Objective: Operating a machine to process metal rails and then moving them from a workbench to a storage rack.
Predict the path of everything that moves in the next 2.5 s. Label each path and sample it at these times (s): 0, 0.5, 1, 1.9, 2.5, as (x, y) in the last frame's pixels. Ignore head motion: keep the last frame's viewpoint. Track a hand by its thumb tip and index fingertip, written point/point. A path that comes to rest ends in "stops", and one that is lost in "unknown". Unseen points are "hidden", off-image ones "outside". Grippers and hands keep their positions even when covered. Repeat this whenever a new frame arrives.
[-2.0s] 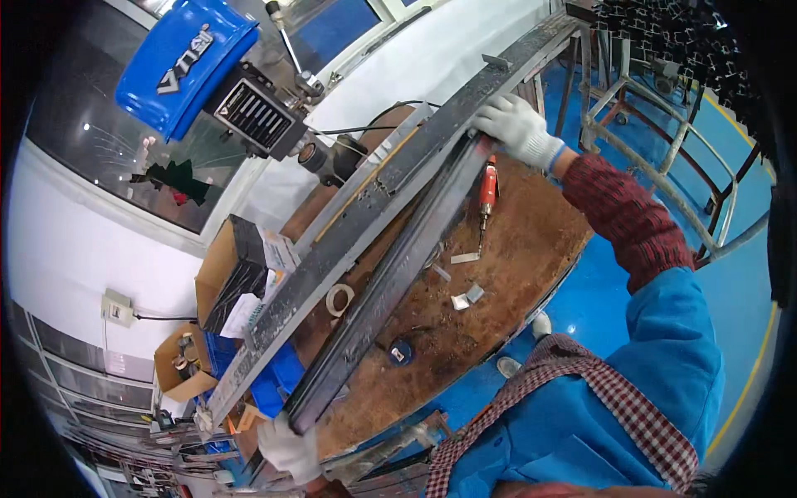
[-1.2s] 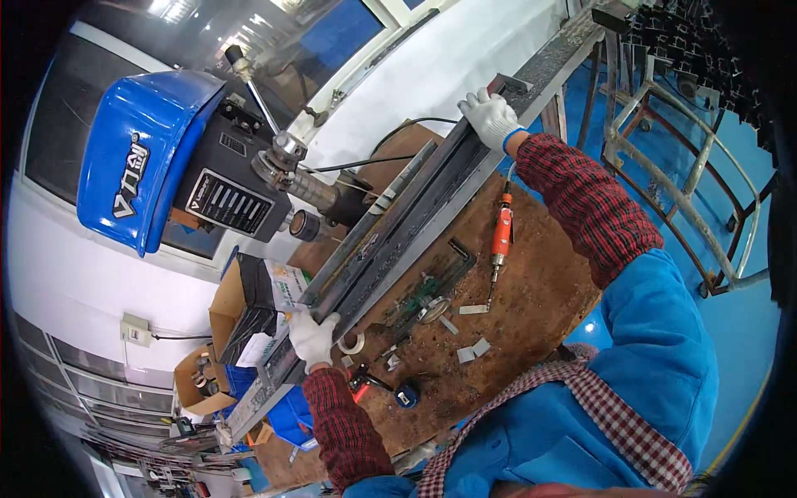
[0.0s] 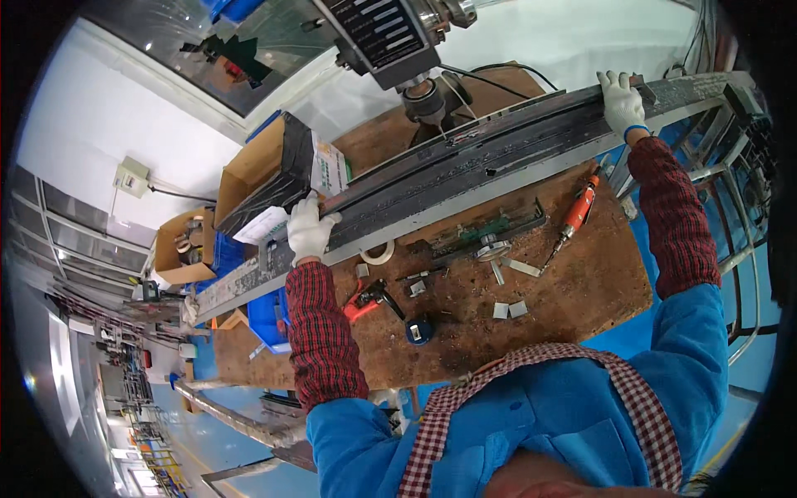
drill press feed lever: hidden hidden outside outside (523, 48)
left hand: (335, 220)/(319, 204) (334, 222)/(316, 206) (388, 191)/(373, 173) stops
right hand: (614, 100)/(603, 76) (607, 87)/(600, 74) outside outside (559, 75)/(561, 86)

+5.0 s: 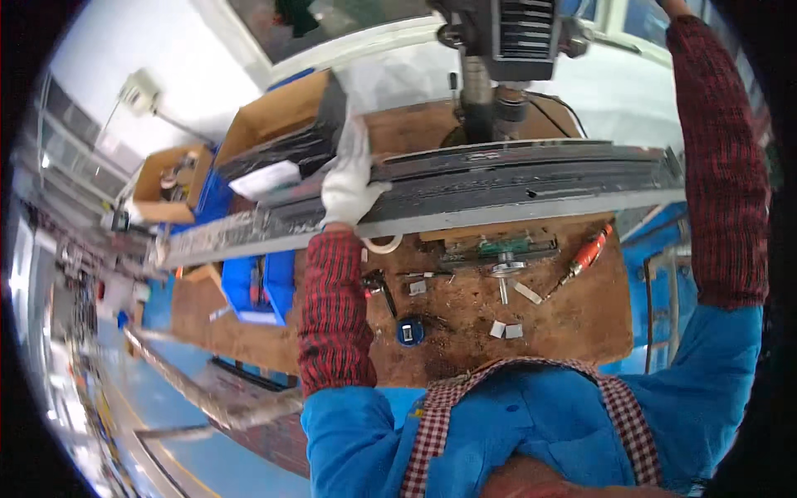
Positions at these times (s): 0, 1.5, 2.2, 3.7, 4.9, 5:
long dark curved metal rail: (486, 162) (470, 168) stops
drill press feed lever: hidden (595, 99) (595, 95) (574, 94) (588, 100) (592, 97)
left hand: (383, 181)/(373, 155) (372, 190)/(364, 172) (371, 190)/(364, 171) (431, 155)/(421, 160) stops

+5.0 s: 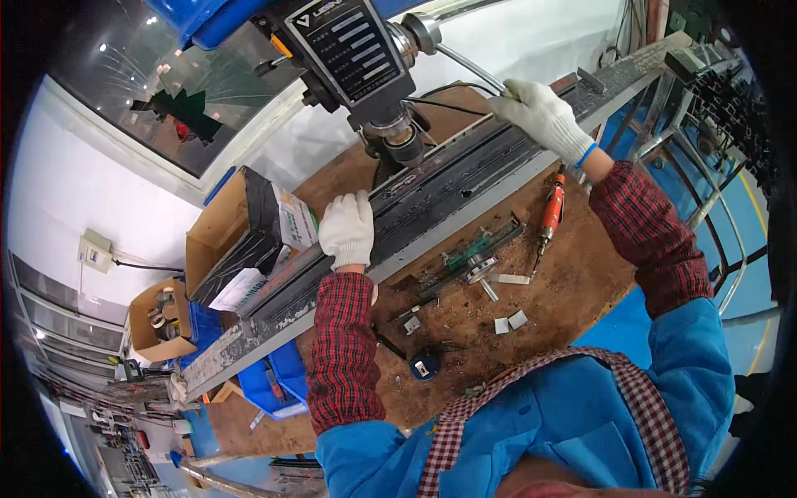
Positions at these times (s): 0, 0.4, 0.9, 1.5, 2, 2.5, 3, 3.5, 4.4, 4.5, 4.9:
long dark curved metal rail: (406, 188) (408, 187) (410, 188) (412, 181) (439, 160) (460, 148) (488, 162) (553, 339) (630, 391) (643, 403) (638, 448)
drill press feed lever: (476, 70) (463, 77) (461, 74) outside outside outside outside outside hidden hidden hidden
left hand: (363, 199)/(356, 206) (363, 199)/(358, 206) (367, 201)/(360, 202) (358, 198)/(353, 204) (342, 204)/(337, 213) (338, 226)/(328, 224) (370, 310)/(354, 292) (455, 447)/(435, 436) (511, 409)/(504, 391) (543, 421)/(538, 392) (592, 415)/(594, 390)
right hand: (490, 106)/(505, 112) (473, 104)/(480, 109) (464, 98)/(474, 104) outside outside (627, 355)/(612, 358) (603, 383)/(589, 386) (551, 382)/(525, 365) (631, 415)/(619, 405) (640, 421)/(630, 410) (641, 453)/(637, 439)

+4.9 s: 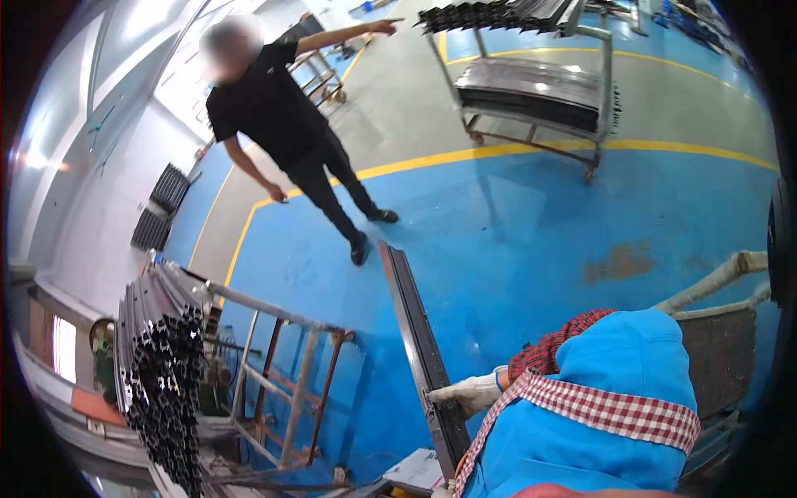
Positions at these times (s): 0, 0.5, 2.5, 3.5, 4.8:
long dark curved metal rail: (433, 383) (459, 318) (458, 182) (457, 196) (400, 247)
left hand: (450, 480)/(437, 481) (440, 420)/(430, 422) (402, 246)/(398, 253) (441, 272)/(433, 278) (423, 350)/(424, 354)
right hand: (430, 397)/(428, 409) (450, 325)/(448, 337) (461, 175)/(452, 184) (460, 188)/(450, 200) (402, 234)/(397, 244)

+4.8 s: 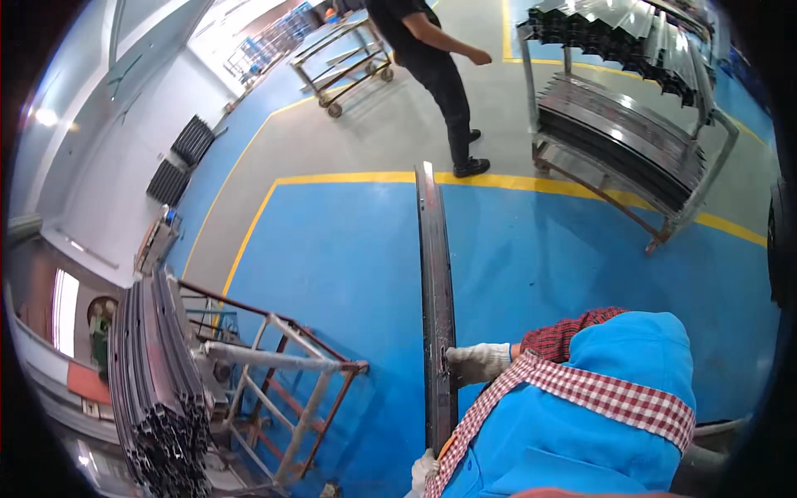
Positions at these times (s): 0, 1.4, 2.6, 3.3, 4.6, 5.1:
long dark curved metal rail: (441, 349) (464, 312) (483, 304) (482, 307) (438, 346) (294, 385)
left hand: (439, 456)/(438, 455) (432, 425)/(419, 422) (431, 431)/(417, 421) (438, 431)/(423, 420) (422, 486)/(394, 482) outside
right hand: (449, 356)/(440, 362) (482, 319)/(465, 319) (494, 318)/(480, 315) unknown

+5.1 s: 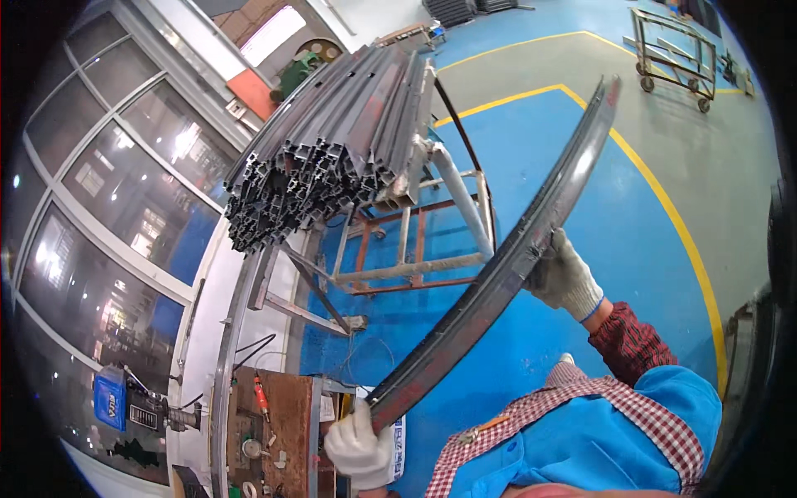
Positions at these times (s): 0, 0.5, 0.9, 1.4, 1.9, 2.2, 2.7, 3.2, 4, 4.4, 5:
long dark curved metal rail: (517, 264) (341, 96) (310, 82) (302, 100) hidden hidden hidden hidden hidden hidden hidden
left hand: (380, 424)/(358, 400) (261, 245)/(232, 219) (267, 124)/(245, 131) (264, 129)/(251, 134) (350, 338)/(344, 355) (449, 431)/(444, 439) outside outside outside outside outside
right hand: (558, 228)/(526, 233) (363, 75)/(346, 88) (325, 59)/(317, 71) (332, 105)/(329, 95) (396, 101)/(383, 100) (361, 308)/(358, 318) (360, 479)/(362, 480) outside outside outside outside

